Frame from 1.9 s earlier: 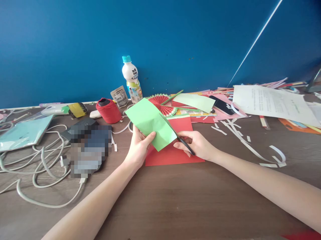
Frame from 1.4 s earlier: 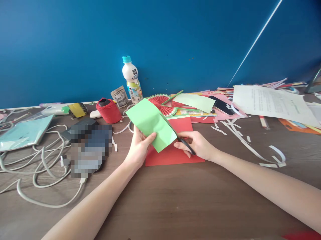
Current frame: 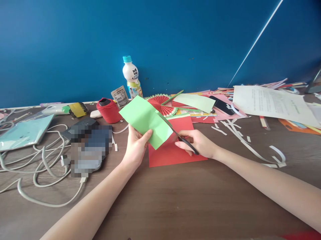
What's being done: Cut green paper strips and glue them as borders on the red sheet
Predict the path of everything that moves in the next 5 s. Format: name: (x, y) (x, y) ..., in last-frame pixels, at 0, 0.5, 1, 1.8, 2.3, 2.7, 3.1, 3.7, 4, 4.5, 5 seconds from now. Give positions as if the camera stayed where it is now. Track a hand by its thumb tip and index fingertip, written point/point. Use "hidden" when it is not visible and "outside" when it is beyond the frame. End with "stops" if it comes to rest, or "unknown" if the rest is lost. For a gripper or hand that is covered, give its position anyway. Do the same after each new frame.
green paper sheet: (146, 122) (144, 120) (152, 123) (158, 127) (161, 129) (161, 129) (161, 129) (160, 128) (161, 123) (164, 121) (166, 125)
black-handled scissors: (177, 135) (178, 133) (178, 134) (179, 132) (180, 134) (180, 134) (180, 134) (180, 134) (178, 130) (182, 129) (183, 130)
left hand: (154, 129)/(140, 113) (153, 129)/(139, 113) (160, 134)/(150, 119) (165, 139)/(155, 121) (167, 139)/(155, 119) (167, 140)/(155, 119) (167, 140)/(155, 120) (167, 139)/(157, 120) (156, 118)/(162, 121) (164, 119)/(165, 122) (164, 119)/(166, 120)
right hand: (176, 145)/(178, 146) (176, 144)/(178, 144) (175, 144)/(175, 144) (175, 145)/(178, 144) (175, 145)/(175, 143) (175, 146)/(176, 144) (175, 146)/(178, 145) (175, 145)/(180, 145) (174, 142)/(181, 143) (176, 138)/(175, 138) (177, 138)/(173, 136)

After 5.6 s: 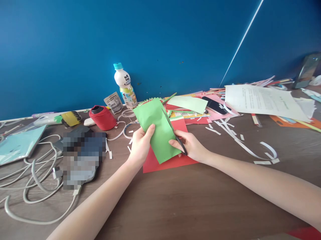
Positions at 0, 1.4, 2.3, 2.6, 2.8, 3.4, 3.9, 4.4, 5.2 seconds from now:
green paper sheet: (157, 129) (160, 132) (162, 132) (162, 133) (163, 135) (163, 135) (163, 135) (163, 135) (118, 112)
left hand: (156, 124)/(159, 124) (161, 130)/(165, 132) (164, 132)/(167, 134) (163, 132)/(167, 135) (165, 133)/(168, 136) (164, 133)/(166, 138) (164, 134)/(167, 137) (164, 134)/(167, 137) (122, 116)/(120, 114)

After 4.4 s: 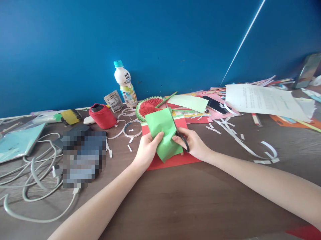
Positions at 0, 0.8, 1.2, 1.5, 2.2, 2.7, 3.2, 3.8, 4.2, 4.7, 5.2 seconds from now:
green paper sheet: (164, 134) (119, 110) (156, 117) stops
black-handled scissors: (177, 131) (172, 137) (166, 140) (166, 146) (181, 124) (176, 131) (180, 128) (181, 118) (181, 117) (178, 119) (176, 126)
thin green paper strip: hidden (168, 125) (168, 125) (165, 134) (154, 138) (162, 142) (166, 141) (163, 143) stops
thin white tape roll: (132, 129) (132, 129) (132, 129) (132, 129) (132, 129) (132, 129) (132, 129) (134, 128) (133, 121) (162, 127) (167, 125)
left hand: (165, 132)/(168, 136) (122, 114)/(120, 113) (133, 115)/(134, 119) (158, 135)/(156, 133) (146, 141)/(145, 146) (151, 145)/(153, 149) (155, 145)/(151, 150) (138, 134)/(135, 134) (132, 125)/(130, 126) (158, 127)/(156, 130) (165, 132)/(164, 132)
right hand: (170, 139)/(173, 140) (167, 147)/(165, 139) (166, 152)/(162, 139) (168, 151)/(161, 141) (173, 132)/(172, 122) (172, 144)/(168, 138) (179, 138)/(178, 135) (182, 127)/(187, 127) (176, 126)/(179, 117) (173, 133)/(169, 122) (171, 138)/(165, 123)

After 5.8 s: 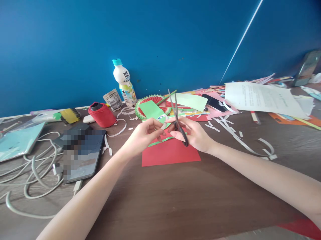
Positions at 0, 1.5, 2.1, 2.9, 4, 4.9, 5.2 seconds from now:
black-handled scissors: (177, 121) (178, 122) (178, 121) (171, 131) (169, 127) (181, 114) (178, 117)
thin white tape roll: (162, 122) (157, 124) (148, 123) (148, 125) (139, 114) (131, 133) (131, 133)
left hand: (165, 130)/(163, 131) (162, 131)/(161, 121) (153, 124)/(154, 116) (152, 128)/(156, 116) (145, 129)/(144, 108) (163, 138)/(171, 123) (154, 127)/(161, 122)
right hand: (171, 135)/(166, 123) (171, 137)/(168, 129) (174, 130)/(170, 123) (171, 141)/(166, 135) (172, 139)/(167, 131) (173, 128)/(175, 119) (173, 132)/(173, 122)

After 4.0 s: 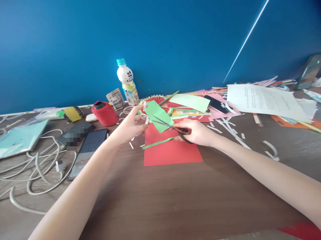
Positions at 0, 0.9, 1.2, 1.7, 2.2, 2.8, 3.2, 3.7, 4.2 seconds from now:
black-handled scissors: (172, 127) (185, 114) (182, 117) (179, 120) (180, 118) (173, 130) stops
thin white tape roll: (144, 113) (137, 131) (137, 131) (137, 131) (137, 131) hidden hidden hidden hidden
small white tape piece: hidden (174, 123) (174, 126) (170, 130) (163, 126) (158, 117) stops
left hand: (148, 128)/(147, 107) (166, 138)/(174, 122) (157, 127)/(164, 121) (172, 133)/(169, 135) (165, 128)/(162, 131) (159, 122)/(159, 124) stops
right hand: (175, 139)/(170, 131) (176, 128)/(178, 119) (176, 132)/(176, 122) (173, 137)/(172, 126) (173, 131)/(173, 125) (170, 143)/(170, 137) stops

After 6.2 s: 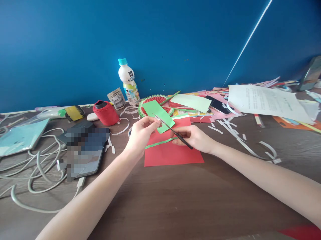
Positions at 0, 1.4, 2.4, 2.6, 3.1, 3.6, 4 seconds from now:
black-handled scissors: (174, 131) (173, 131) (173, 130) (176, 128) (170, 134) (170, 137) (170, 137)
small white tape piece: (157, 118) (156, 117) (155, 117) (152, 120) (152, 111) hidden hidden
left hand: (163, 122)/(160, 127) (157, 121)/(159, 127) (157, 119)/(159, 127) (151, 116)/(153, 123) (153, 125)/(156, 113) (159, 136)/(164, 123) (158, 134)/(164, 122)
right hand: (172, 145)/(167, 138) (173, 145)/(171, 141) (173, 145)/(172, 140) (174, 139)/(172, 136) (178, 137)/(170, 133) (179, 140)/(170, 136) (178, 141)/(170, 138)

